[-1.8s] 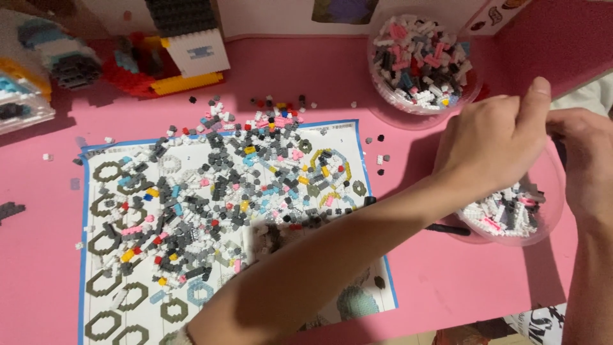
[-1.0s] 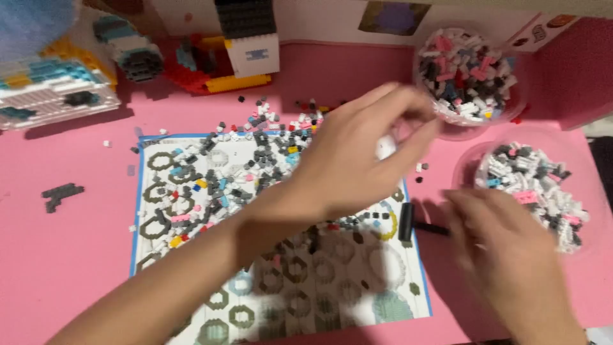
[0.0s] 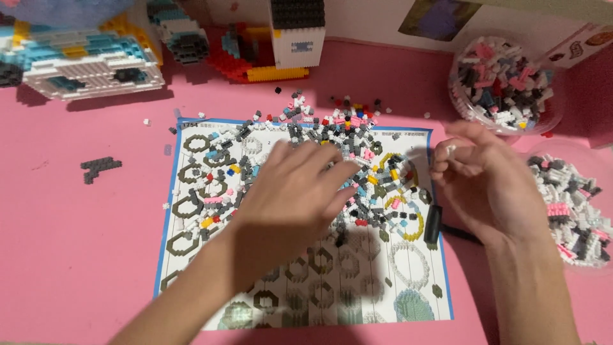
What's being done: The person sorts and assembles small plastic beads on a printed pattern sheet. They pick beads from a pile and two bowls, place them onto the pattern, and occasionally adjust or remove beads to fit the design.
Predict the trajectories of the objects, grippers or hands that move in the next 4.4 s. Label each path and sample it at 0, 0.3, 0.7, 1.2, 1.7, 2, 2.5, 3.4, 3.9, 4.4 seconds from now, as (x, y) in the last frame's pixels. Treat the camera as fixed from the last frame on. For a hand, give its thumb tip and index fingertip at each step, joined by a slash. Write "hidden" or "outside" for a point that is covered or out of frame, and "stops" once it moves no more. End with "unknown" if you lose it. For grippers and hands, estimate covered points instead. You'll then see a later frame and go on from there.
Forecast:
handful of grey and white bricks: (450, 150) hidden hidden hidden (442, 148) hidden hidden (467, 180) hidden hidden
left hand: (348, 191)/(357, 166) (372, 171)/(373, 164) (359, 162)/(353, 168) (340, 154)/(340, 160) (366, 153)/(369, 150) (361, 131)/(364, 122) (342, 129)/(348, 119) (402, 187)/(395, 189) (365, 174)/(361, 194) (374, 173)/(368, 189)
right hand: (450, 158)/(443, 137) (458, 117)/(444, 130) (412, 165)/(408, 157) (403, 174)/(405, 172) (444, 139)/(439, 149) (434, 145)/(426, 169) (430, 146)/(414, 140) (465, 177)/(470, 182) (504, 178)/(485, 186) (407, 214)/(417, 201)

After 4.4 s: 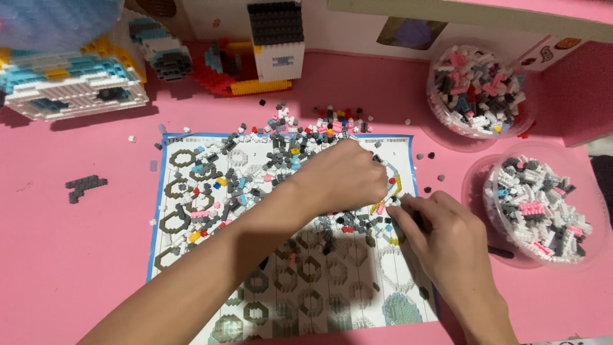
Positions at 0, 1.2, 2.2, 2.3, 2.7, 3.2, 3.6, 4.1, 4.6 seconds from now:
left hand: (361, 175)/(356, 191) (297, 127)/(317, 120) (298, 136)/(292, 157) (298, 132)/(293, 155) (305, 139)/(297, 165) (318, 160)/(310, 181) (306, 143)/(296, 169) (311, 159)/(301, 184) (328, 167)/(320, 189)
right hand: (393, 213)/(402, 200) (394, 248)/(394, 244) (359, 203)/(359, 192) (359, 200)/(360, 192) (410, 175)/(409, 175) (375, 203)/(375, 208) (363, 223)/(361, 216) (372, 187)/(373, 192) (448, 152)/(447, 187)

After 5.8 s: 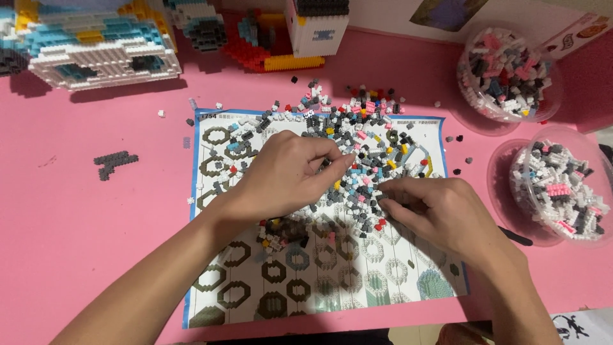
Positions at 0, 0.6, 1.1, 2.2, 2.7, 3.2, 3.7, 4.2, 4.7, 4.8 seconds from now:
handful of white and grey bricks: hidden hidden hidden hidden hidden (336, 176) (281, 132) hidden hidden hidden
handful of grey and white bricks: hidden (477, 156) hidden hidden hidden (473, 180) (461, 186) (449, 193) (437, 199) (433, 181)
left hand: (350, 161)/(338, 181) (349, 158)/(338, 179) (346, 153)/(334, 178) (346, 165)/(344, 169) (336, 204)/(331, 205) (349, 186)/(348, 186) (284, 106)/(288, 114) (304, 201)/(304, 195) (323, 209)/(291, 227) (322, 203)/(289, 225)
right hand: (383, 206)/(380, 193) (491, 162)/(471, 166) (404, 205)/(414, 207) (414, 181)/(414, 177) (408, 183)/(412, 179) (452, 163)/(451, 163) (360, 212)/(358, 210) (365, 221)/(373, 220) (396, 198)/(389, 191) (433, 184)/(421, 183)

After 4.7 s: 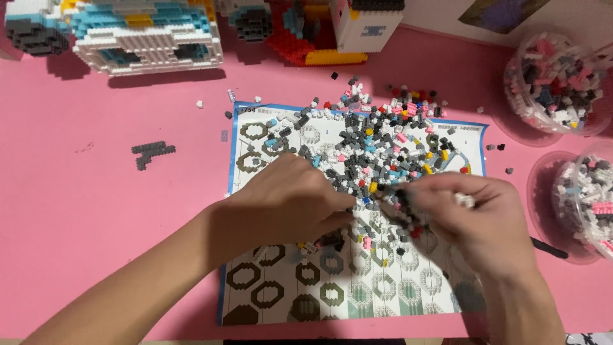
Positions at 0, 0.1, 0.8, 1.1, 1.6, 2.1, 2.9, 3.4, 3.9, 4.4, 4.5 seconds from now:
handful of white and grey bricks: hidden hidden hidden (289, 147) hidden hidden hidden hidden (294, 117) hidden hidden
handful of grey and white bricks: (465, 200) (463, 182) hidden hidden hidden hidden hidden hidden hidden hidden hidden
left hand: (343, 203)/(310, 219) (342, 197)/(309, 217) (334, 116)/(345, 111) (298, 113)/(304, 127) (313, 91)/(306, 123) (335, 207)/(335, 207) (338, 221)/(335, 214) (350, 189)/(345, 196) (291, 106)/(293, 122) (317, 92)/(300, 128) (325, 97)/(308, 132)
right hand: (419, 197)/(412, 189) (463, 185)/(451, 183) (373, 196)/(370, 175) (371, 197)/(372, 186) (370, 197)/(367, 178) (361, 204)/(361, 195) (369, 221)/(368, 205) (361, 214)/(364, 208) (382, 196)/(389, 199) (399, 196)/(393, 232) (343, 231)/(337, 233)

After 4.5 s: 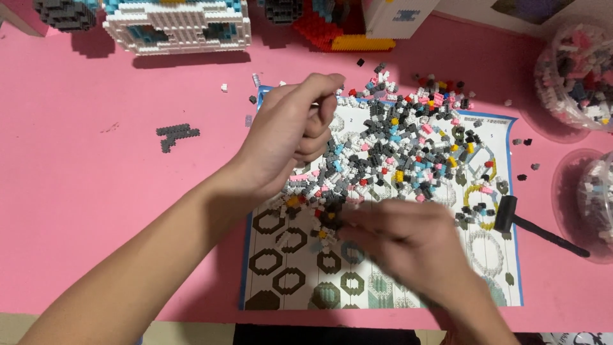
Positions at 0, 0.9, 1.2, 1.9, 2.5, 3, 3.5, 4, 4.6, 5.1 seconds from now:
small yellow brick: (293, 201) (293, 201) (293, 201) (293, 201) (293, 201) (293, 201) (293, 201) (278, 208) (280, 201) (234, 103)
left hand: (341, 82)/(322, 120) (206, 156)/(193, 205) (253, 233)/(240, 214) (246, 211)/(227, 201) (243, 181)/(232, 177) (181, 106)/(191, 118) (252, 190)/(250, 173) (248, 204)/(264, 200) (263, 194)/(264, 191) (209, 93)/(200, 118)
right hand: (353, 224)/(346, 226) (462, 192)/(453, 237) (372, 255)/(396, 298) (355, 268)/(386, 301) (354, 266)/(389, 298) (352, 263)/(384, 296) (346, 265)/(374, 293) (346, 266)/(374, 292) (346, 265)/(371, 290) (347, 264)/(369, 288)

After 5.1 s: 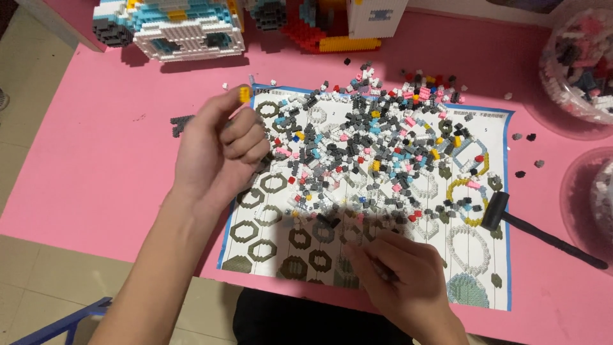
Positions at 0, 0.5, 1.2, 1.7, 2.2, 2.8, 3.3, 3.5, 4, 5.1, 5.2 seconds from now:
handful of white and grey bricks: hidden hidden hidden (237, 132) (183, 150) hidden hidden hidden (187, 202) (213, 203) hidden
handful of grey and white bricks: (386, 272) (380, 275) hidden hidden hidden hidden hidden hidden hidden (387, 125) (400, 130)
left hand: (239, 92)/(230, 111) (229, 101)/(232, 106) (278, 177)/(276, 167) (240, 138)/(238, 141) (171, 131)/(169, 143) (245, 197)/(232, 190) (230, 191)/(237, 191) (231, 185)/(234, 183) (182, 169)/(184, 188) (252, 188)/(254, 187) (229, 187)/(234, 185)
right hand: (351, 247)/(372, 273) (349, 250)/(369, 272) (309, 183)/(311, 191) (313, 180)/(311, 172) (310, 184)/(309, 180) (356, 150)/(355, 155) (340, 133)/(342, 179) (281, 183)/(313, 203) (269, 209)/(281, 185) (391, 96)/(384, 114) (401, 77)/(401, 121)

